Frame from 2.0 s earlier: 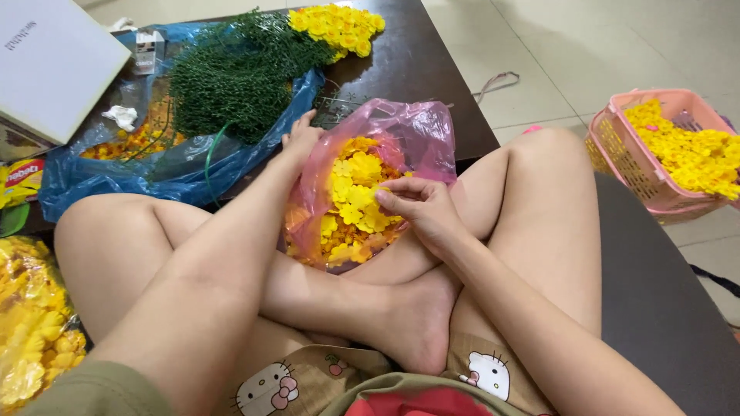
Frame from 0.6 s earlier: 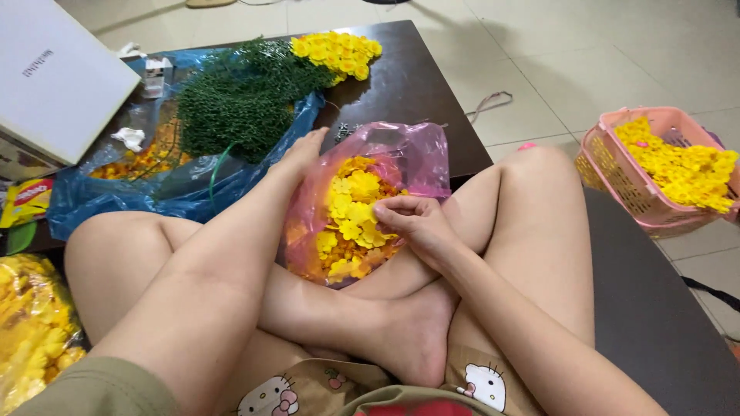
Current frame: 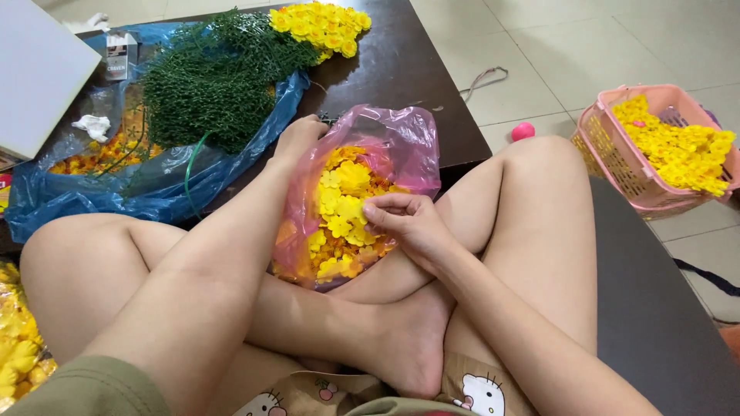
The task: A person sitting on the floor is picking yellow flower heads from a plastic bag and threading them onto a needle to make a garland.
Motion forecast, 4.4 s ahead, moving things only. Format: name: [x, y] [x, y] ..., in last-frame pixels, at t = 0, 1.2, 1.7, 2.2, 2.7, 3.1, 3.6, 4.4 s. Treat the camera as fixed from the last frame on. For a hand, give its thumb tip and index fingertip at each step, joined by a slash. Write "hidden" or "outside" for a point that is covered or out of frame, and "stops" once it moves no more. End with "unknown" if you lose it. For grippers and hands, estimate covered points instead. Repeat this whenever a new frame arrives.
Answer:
green plastic sprig with star-shaped calyxes: [328, 119] [371, 368] [370, 369] [375, 332] stops
layered yellow fabric flower: [367, 209] [393, 191] [389, 198] [386, 201] [392, 196] [383, 197] [397, 217] [380, 210]
yellow fabric petal piece: hidden hidden hidden hidden hidden [362, 194] [356, 211] hidden
left hand: [328, 137]/[328, 141] [330, 318]/[343, 317] [371, 289]/[369, 277] [365, 226]/[344, 223] [377, 240]/[360, 227] [350, 195]/[346, 189] [347, 196]/[347, 190] [362, 203]/[375, 199]
right hand: [367, 212]/[365, 204] [394, 184]/[398, 181] [381, 201]/[388, 188] [374, 205]/[382, 193] [380, 192]/[388, 187] [378, 197]/[378, 186] [358, 222]/[361, 214] [359, 220]/[368, 192]

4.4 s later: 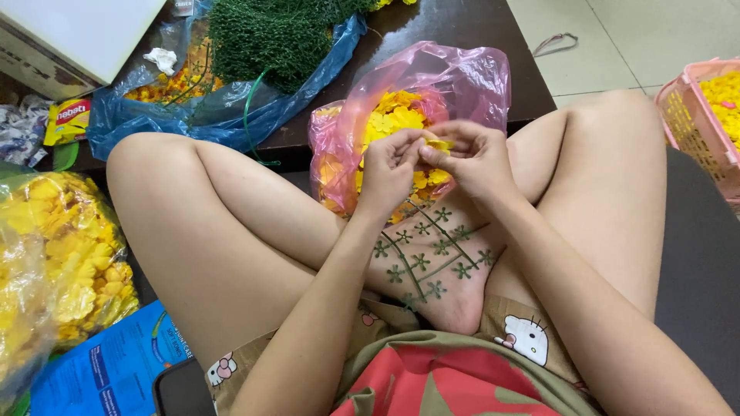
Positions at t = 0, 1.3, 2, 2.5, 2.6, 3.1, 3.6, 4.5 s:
pink plastic bag of yellow petals: [409, 125] [410, 137] [409, 136] [399, 138] [403, 137] [406, 136] [406, 136] [394, 139]
layered yellow fabric flower: [438, 146] [492, 116] [490, 120] [492, 120] [492, 119] [491, 118] [489, 122] [439, 148]
left hand: [420, 140]/[433, 137] [365, 136]/[367, 139] [430, 169]/[428, 152] [356, 158]/[362, 142] [358, 161]/[365, 140] [430, 176]/[426, 170] [378, 161]/[379, 155] [346, 162]/[344, 162]
right hand: [417, 153]/[427, 128] [489, 113]/[484, 103] [489, 118]/[483, 110] [487, 119]/[480, 110] [491, 118]/[482, 108] [490, 116]/[482, 107] [488, 119]/[478, 111] [434, 151]/[429, 146]

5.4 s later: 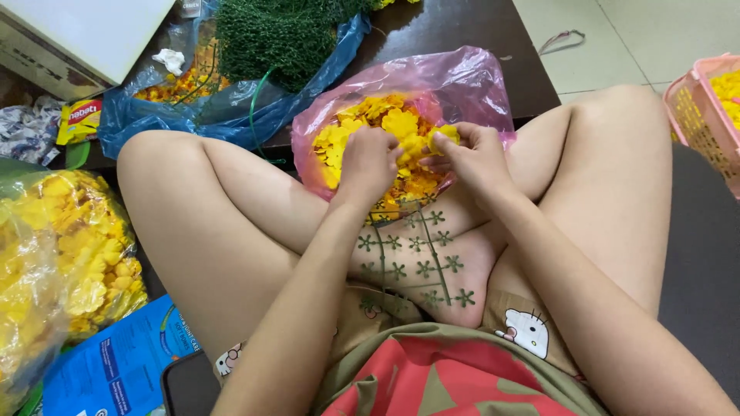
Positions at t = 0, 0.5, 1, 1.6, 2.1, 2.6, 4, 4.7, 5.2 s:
layered yellow fabric flower: [444, 138] [440, 135] [444, 134] [447, 136] [449, 135] [455, 136] [449, 134] [441, 140] [431, 145]
yellow fabric petal piece: [408, 148] [420, 149] [419, 151] [418, 163] [413, 157] [418, 159] [413, 146] [413, 151] [403, 149]
left hand: [396, 152]/[394, 153] [418, 143]/[415, 151] [410, 150]/[407, 150] [415, 151]/[408, 153] [412, 150]/[403, 152] [419, 151]/[415, 136] [405, 143]/[405, 147] [402, 139]/[407, 149] [399, 139]/[395, 142]
right hand: [438, 134]/[436, 135] [429, 142]/[433, 128] [428, 144]/[438, 130] [423, 152]/[438, 128] [419, 151]/[440, 129] [423, 153]/[443, 132] [419, 139]/[445, 119] [408, 154]/[429, 132] [405, 164]/[421, 140]

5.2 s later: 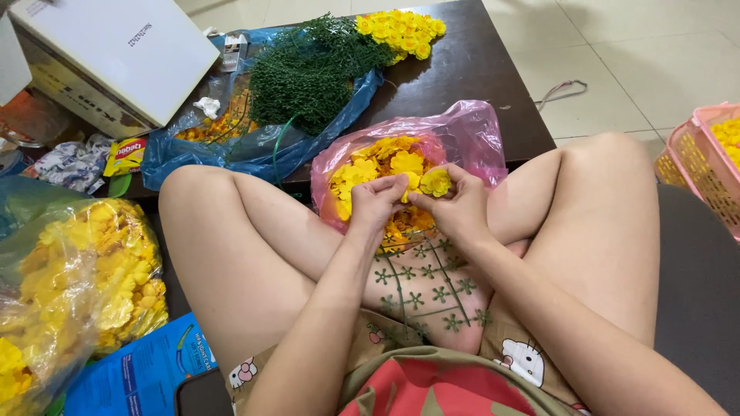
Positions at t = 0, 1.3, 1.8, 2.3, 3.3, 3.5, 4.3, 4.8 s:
layered yellow fabric flower: [435, 183] [443, 181] [460, 176] [459, 175] [467, 172] stops
yellow fabric petal piece: [409, 185] [417, 183] [432, 173] [431, 173] [422, 181] [432, 159] [428, 174] [429, 161]
left hand: [405, 176]/[402, 178] [414, 172]/[421, 191] [423, 176]/[425, 179] [402, 155]/[420, 173] [401, 180]/[400, 172] [405, 188]/[393, 166] [417, 178]/[414, 175] [402, 157]/[400, 153]
right hand: [410, 199]/[425, 177] [414, 198]/[432, 179] [420, 190]/[443, 176] [418, 188]/[442, 177] [430, 179]/[448, 172] [435, 172]/[456, 166] [428, 178]/[451, 173] [433, 173]/[451, 166]

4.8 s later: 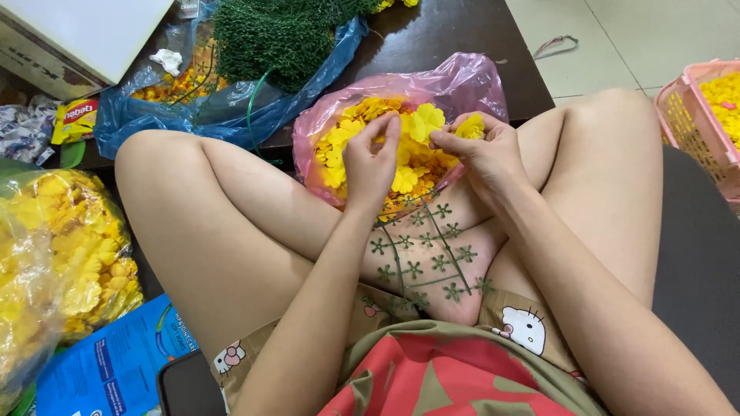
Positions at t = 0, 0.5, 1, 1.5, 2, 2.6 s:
layered yellow fabric flower: [469, 128] [450, 129] [447, 137] [464, 132] [459, 130] [459, 125]
yellow fabric petal piece: hidden [401, 141] [409, 150] [418, 144] [419, 142] [417, 134]
left hand: [395, 118]/[393, 113] [390, 132]/[388, 136] [401, 140]/[389, 142] [410, 143]/[399, 135] [414, 139]/[398, 140] [409, 132]/[409, 133]
right hand: [430, 136]/[449, 127] [439, 121]/[438, 127] [414, 159]/[433, 133] [427, 150]/[448, 129] [431, 135]/[444, 126] [420, 134]/[440, 120]

